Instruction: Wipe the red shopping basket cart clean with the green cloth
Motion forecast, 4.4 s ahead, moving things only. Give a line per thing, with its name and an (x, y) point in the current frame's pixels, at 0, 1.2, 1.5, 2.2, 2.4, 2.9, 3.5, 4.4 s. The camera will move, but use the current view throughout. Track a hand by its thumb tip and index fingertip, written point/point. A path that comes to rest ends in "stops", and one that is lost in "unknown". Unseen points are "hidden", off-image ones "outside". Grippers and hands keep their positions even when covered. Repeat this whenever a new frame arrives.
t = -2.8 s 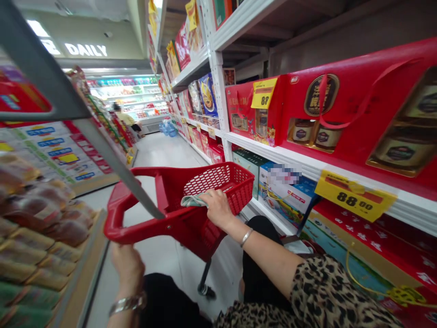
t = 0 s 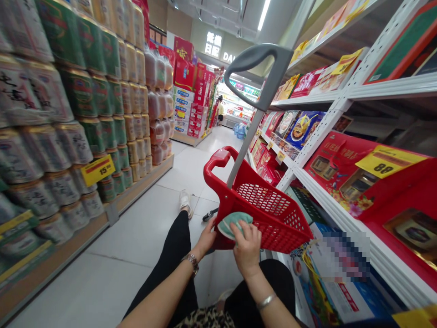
red shopping basket cart: (256, 208) (255, 205) (254, 204) (253, 205) (251, 205) (246, 204) (241, 201) (239, 200)
green cloth: (234, 223) (223, 232) (223, 240) (232, 214) (239, 214) (268, 229) (300, 245) (280, 234)
left hand: (211, 234)/(212, 218) (211, 235)/(212, 223) (211, 233)/(212, 218) (215, 222)/(218, 218) (213, 220)/(215, 215) (209, 217)/(211, 214) stops
right hand: (235, 235)/(224, 227) (222, 240)/(213, 233) (221, 250)/(211, 243) (236, 224)/(225, 215) (242, 225)/(232, 215) (271, 244)/(261, 228) (302, 258)/(300, 242) (271, 243)/(276, 231)

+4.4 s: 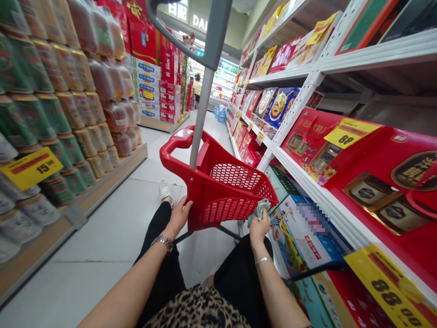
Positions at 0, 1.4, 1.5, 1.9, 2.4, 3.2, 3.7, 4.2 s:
green cloth: (259, 210) (233, 213) (241, 213) (260, 212) (199, 225) (265, 216) (207, 181) (223, 189)
right hand: (251, 219)/(256, 208) (232, 220)/(225, 216) (241, 219)/(234, 216) (259, 220)/(251, 214) (195, 233)/(189, 232) (268, 224)/(258, 216) (215, 192)/(204, 178) (228, 200)/(218, 186)

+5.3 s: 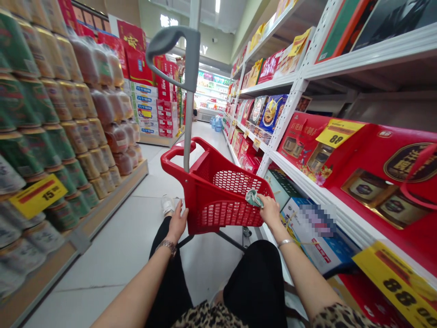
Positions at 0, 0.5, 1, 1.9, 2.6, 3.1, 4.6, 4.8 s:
green cloth: (254, 198) (248, 194) (244, 190) (218, 198) (210, 217) (238, 234) (210, 237) (219, 237)
right hand: (258, 209)/(251, 198) (252, 204)/(247, 194) (248, 201)/(243, 192) (222, 209)/(219, 206) (216, 226)/(208, 216) (244, 242)/(231, 237) (204, 246)/(200, 244) (216, 242)/(210, 239)

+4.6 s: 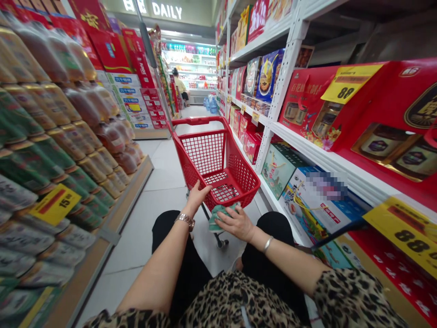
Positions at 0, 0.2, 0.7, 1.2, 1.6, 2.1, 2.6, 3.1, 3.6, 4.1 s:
red shopping basket cart: (215, 169) (212, 170) (211, 170) (210, 172) (212, 172) (218, 173) (224, 172) (228, 171) (226, 172) (221, 174)
green cloth: (219, 217) (227, 215) (233, 215) (218, 221) (251, 209) (204, 230) (240, 227) (224, 233) (224, 226) (261, 215)
left hand: (206, 188)/(202, 182) (201, 189)/(199, 182) (197, 190)/(193, 182) (189, 191)/(188, 184) (192, 190)/(191, 183) (193, 192)/(193, 184) (198, 189)/(198, 182) (202, 187)/(202, 181) (198, 186)/(198, 184) (190, 185)/(192, 186)
right hand: (215, 225)/(210, 224) (225, 220)/(219, 219) (235, 222)/(227, 222) (219, 223)/(212, 222) (259, 216)/(245, 209) (200, 238)/(196, 237) (239, 231)/(233, 230) (222, 241)/(216, 240) (215, 239)/(213, 238) (263, 221)/(252, 217)

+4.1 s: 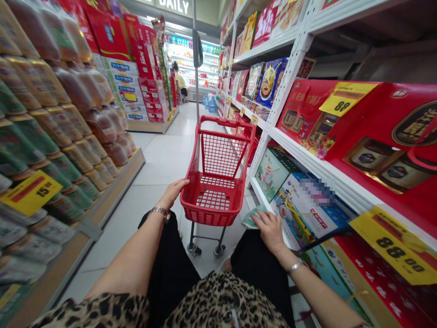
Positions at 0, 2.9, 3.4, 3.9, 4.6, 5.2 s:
red shopping basket cart: (217, 173) (210, 179) (211, 183) (210, 183) (212, 183) (216, 184)
green cloth: (253, 217) (227, 183) (245, 166) (239, 174) (231, 187) (211, 213)
left hand: (186, 183)/(187, 183) (165, 194)/(160, 191) (159, 200)/(154, 194) (162, 200)/(157, 195) (162, 199)/(160, 196) (163, 198)/(161, 194)
right hand: (255, 223)/(245, 219) (231, 190)/(222, 182) (239, 169)/(240, 164) unknown

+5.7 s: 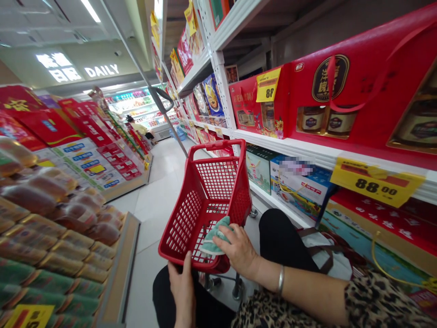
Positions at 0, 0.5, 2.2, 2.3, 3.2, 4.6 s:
red shopping basket cart: (208, 206) (209, 205) (214, 205) (215, 205) (217, 205) (217, 201)
green cloth: (215, 237) (214, 235) (222, 202) (221, 202) (216, 205) (208, 240)
right hand: (216, 244)/(206, 240) (219, 239)/(207, 236) (226, 210)/(214, 203) (225, 210)/(213, 204) (220, 214)/(208, 208) (207, 245)/(200, 245)

